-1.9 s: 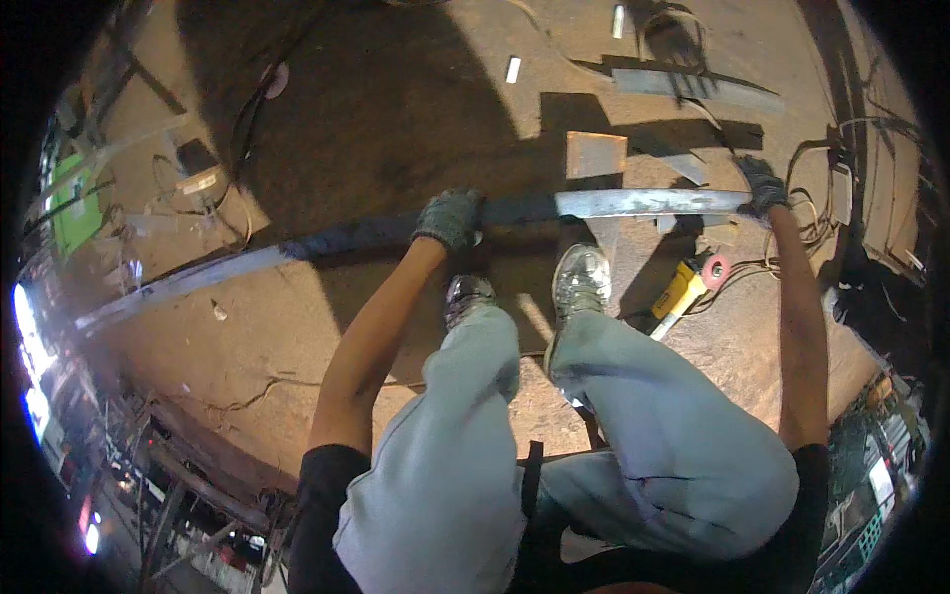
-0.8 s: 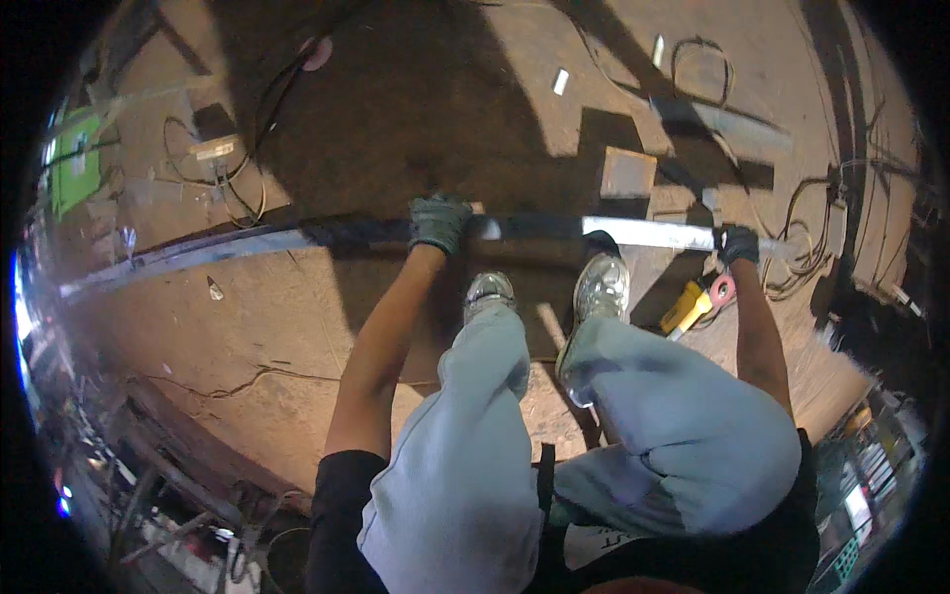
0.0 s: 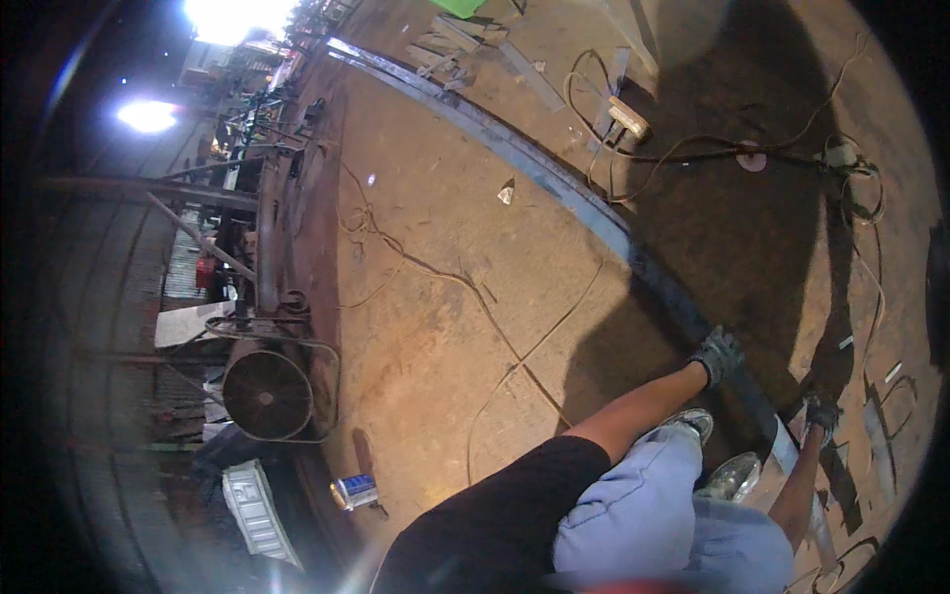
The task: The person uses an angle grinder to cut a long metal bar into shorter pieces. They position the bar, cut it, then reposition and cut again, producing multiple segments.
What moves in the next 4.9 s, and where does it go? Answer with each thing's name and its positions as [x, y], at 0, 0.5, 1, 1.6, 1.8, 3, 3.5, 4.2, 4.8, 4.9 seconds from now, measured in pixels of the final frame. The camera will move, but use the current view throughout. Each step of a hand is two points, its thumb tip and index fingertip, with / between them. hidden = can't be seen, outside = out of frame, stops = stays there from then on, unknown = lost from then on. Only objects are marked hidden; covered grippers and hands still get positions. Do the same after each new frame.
long metal bar: [653, 276] [645, 267] [799, 435] stops
short gray metal bar: [879, 445] [879, 445] [879, 445] [879, 445] [879, 445] [869, 479] [814, 529] [805, 513] [798, 512] [797, 513]
left hand: [732, 362]/[740, 354] [725, 363]/[731, 339] [588, 326]/[595, 310] [852, 330]/[853, 300] [854, 418]/[862, 396] [839, 446]/[851, 429] [782, 471]/[802, 465] [787, 479]/[807, 466] [778, 479]/[798, 466] [775, 479]/[796, 465]
right hand: [813, 399]/[829, 405] [828, 418]/[844, 419] unknown

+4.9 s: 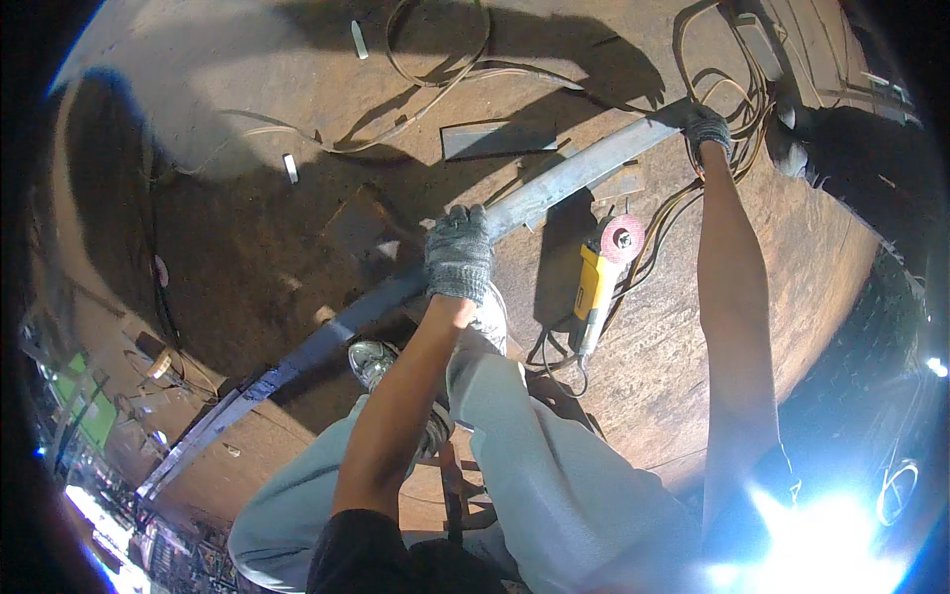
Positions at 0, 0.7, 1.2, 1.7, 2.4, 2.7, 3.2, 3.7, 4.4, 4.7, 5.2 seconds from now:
short gray metal bar: [576, 172] [580, 170] [578, 172] [574, 174] [573, 175] [576, 174] [571, 174] [569, 176] [572, 177] [580, 171] [551, 187]
left hand: [484, 248]/[474, 210] [483, 243]/[478, 207] [485, 246]/[480, 207] [478, 237]/[480, 207] [488, 245]/[480, 206] [485, 244]/[478, 206] [487, 240]/[480, 205] [483, 238]/[476, 206] [485, 247]/[473, 212] [484, 246]/[472, 207] [467, 234]/[455, 214]
right hand: [683, 110]/[688, 103] [682, 116]/[692, 103] [682, 103]/[689, 106] [669, 94]/[697, 108] [668, 92]/[691, 106] [667, 88]/[692, 103] [668, 86]/[690, 101] [667, 87]/[693, 100] [658, 97]/[684, 98] [662, 96]/[684, 99] [667, 96]/[688, 93]

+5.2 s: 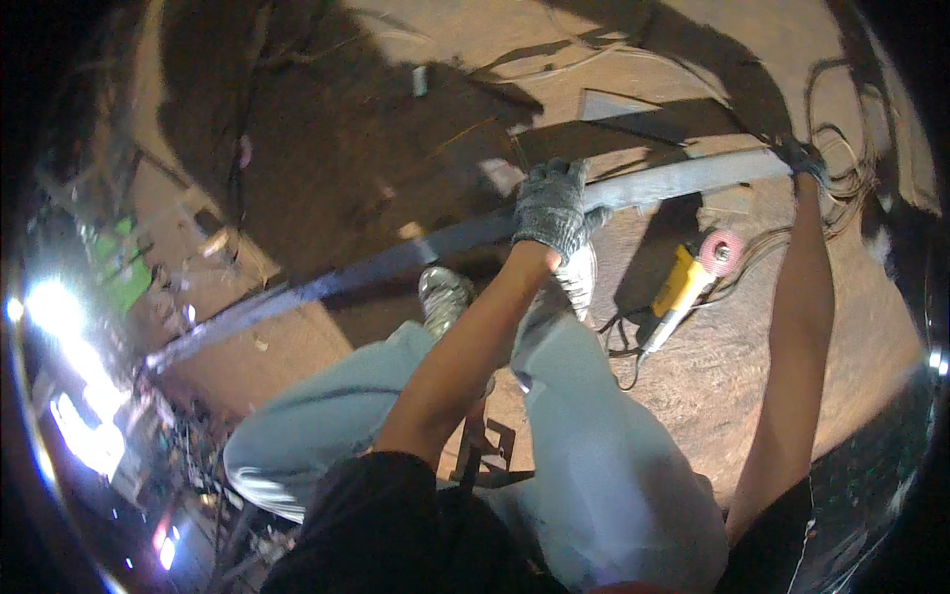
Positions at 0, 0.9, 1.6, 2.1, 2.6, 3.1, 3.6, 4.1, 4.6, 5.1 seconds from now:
short gray metal bar: [675, 178] [627, 189] [661, 177] [661, 179] [681, 179] [704, 183] [675, 170] [667, 167] [662, 166] [658, 167]
left hand: [581, 196]/[574, 174] [416, 236]/[411, 219] [509, 227]/[510, 201] [501, 226]/[500, 205] [493, 236]/[500, 209] [719, 175]/[734, 149] [726, 163]/[746, 139] stops
right hand: [787, 136]/[805, 140] [760, 144]/[771, 140] [767, 152]/[772, 146] [763, 152]/[769, 151] [767, 173]/[774, 165] [720, 297]/[747, 307] [719, 299]/[742, 305] unknown

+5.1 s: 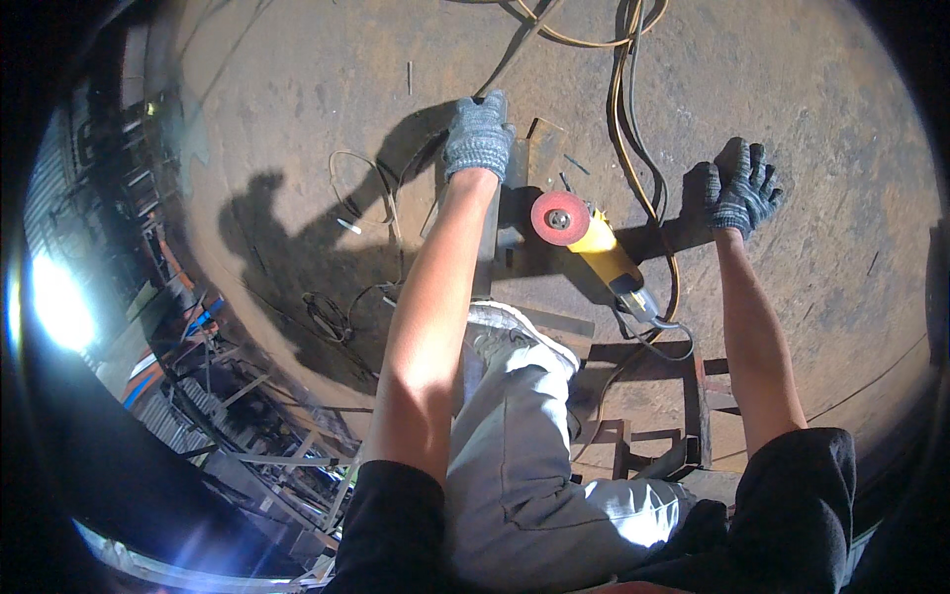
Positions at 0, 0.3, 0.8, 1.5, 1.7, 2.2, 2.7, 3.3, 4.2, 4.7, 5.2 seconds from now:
short gray metal bar: [491, 211] [490, 213] [483, 204] [484, 206] [484, 204] [507, 202] [507, 202] [525, 190] [538, 175] [552, 185] [552, 185]
pointed white chalk stick: [349, 226] [349, 226] [349, 226] [349, 226] [349, 226] [349, 226] [349, 226] [349, 226] [349, 226] [349, 226] [391, 268]
left hand: [510, 130]/[493, 98] [509, 129]/[494, 101] [485, 113]/[470, 95] [485, 113]/[484, 94] [488, 109]/[484, 94] [397, 211]/[371, 193] [500, 341]/[476, 329] [498, 323]/[481, 310] [499, 323]/[481, 310] [376, 247]/[380, 243] [350, 193]/[359, 192]
right hand: [714, 171]/[741, 143] [712, 169]/[741, 141] [713, 171]/[742, 144] [713, 172]/[742, 145] [715, 173]/[742, 145] [725, 160]/[749, 137] [601, 159]/[584, 125] [533, 208]/[513, 205] [536, 206]/[511, 206] [446, 256]/[423, 233] [512, 279]/[497, 254]

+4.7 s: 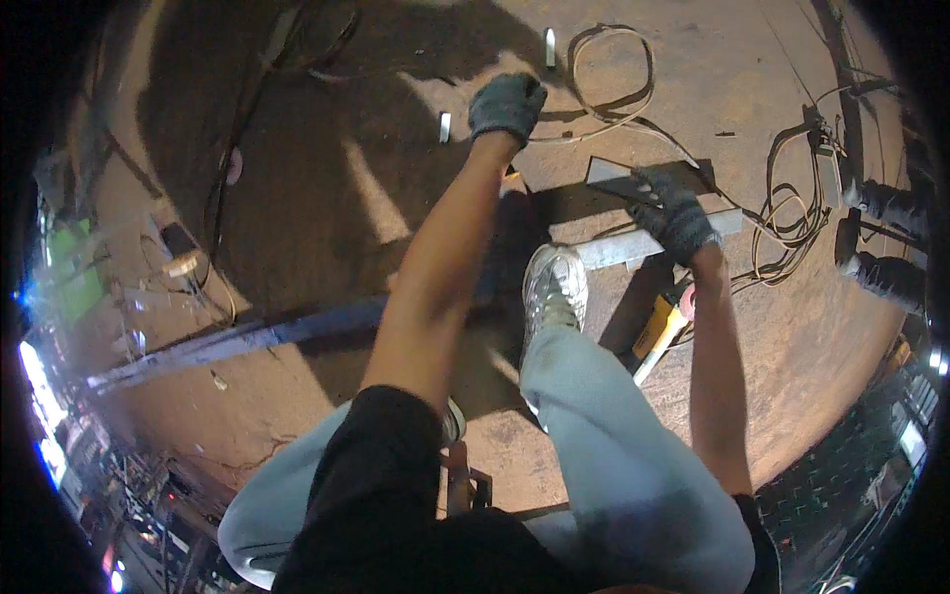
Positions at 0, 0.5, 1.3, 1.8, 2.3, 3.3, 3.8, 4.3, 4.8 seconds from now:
pointed white chalk stick: [549, 48] [532, 123] [496, 275] [500, 279] [494, 293] [455, 222] [438, 189] [393, 139] [393, 139]
left hand: [541, 93]/[529, 91] [547, 30]/[538, 37] [500, 294]/[493, 264] [507, 293]/[497, 267] [503, 312]/[496, 289] [516, 334]/[512, 314] [442, 214]/[427, 198] [397, 307]/[392, 277] [392, 305]/[390, 284]
right hand: [631, 217]/[633, 179] [632, 289]/[633, 259] [618, 248]/[622, 224] [618, 246]/[622, 225] [618, 246]/[621, 225] [620, 244]/[622, 224] [615, 261]/[606, 227] [607, 257]/[596, 236] [631, 239]/[627, 232]

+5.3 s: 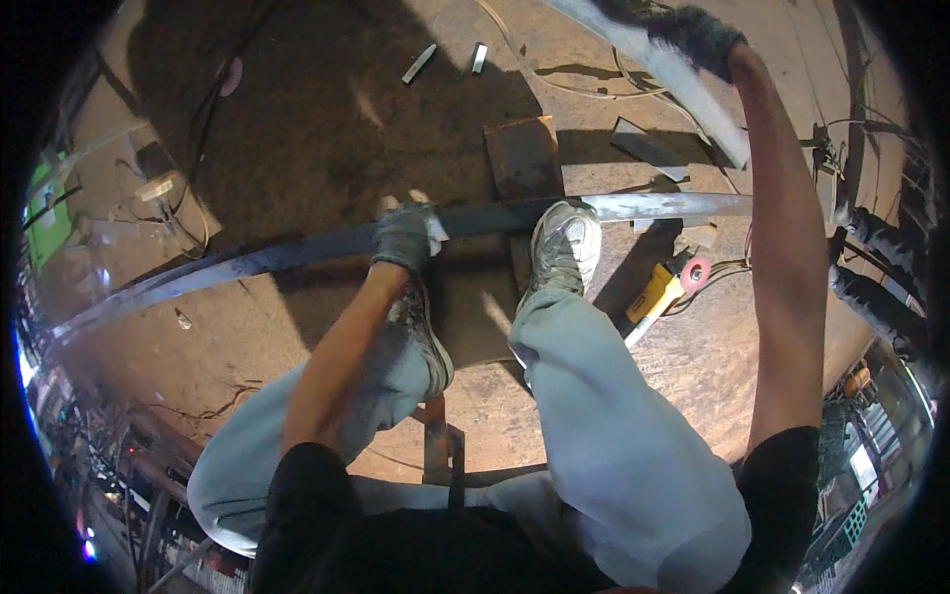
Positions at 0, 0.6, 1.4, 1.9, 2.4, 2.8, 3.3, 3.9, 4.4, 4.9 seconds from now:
long metal bar: [368, 239] [395, 237] [403, 229] stops
short gray metal bar: [661, 62] [632, 28] [632, 28] [632, 28] [632, 28] [632, 28] [632, 28] [632, 28] hidden hidden
yellow angle grinder: [658, 294] [658, 294] [677, 295] [744, 298] [761, 313] [809, 348] [769, 299] [700, 277] [656, 259] [652, 255]
left hand: [433, 240]/[432, 213] [384, 242]/[378, 230] [621, 269]/[614, 246] [721, 312]/[728, 266] [695, 341]/[719, 279] [731, 373]/[757, 317] [716, 359]/[730, 294] [655, 302]/[646, 272] [457, 196]/[444, 201] [460, 186]/[440, 205]
right hand: [656, 40]/[647, 29] [665, 246]/[677, 222] [646, 302]/[657, 293] [760, 330]/[742, 273] [772, 358]/[769, 278] [822, 385]/[828, 322] [800, 330]/[776, 270] [704, 272]/[700, 249] [644, 253]/[643, 239] [639, 246]/[641, 230]

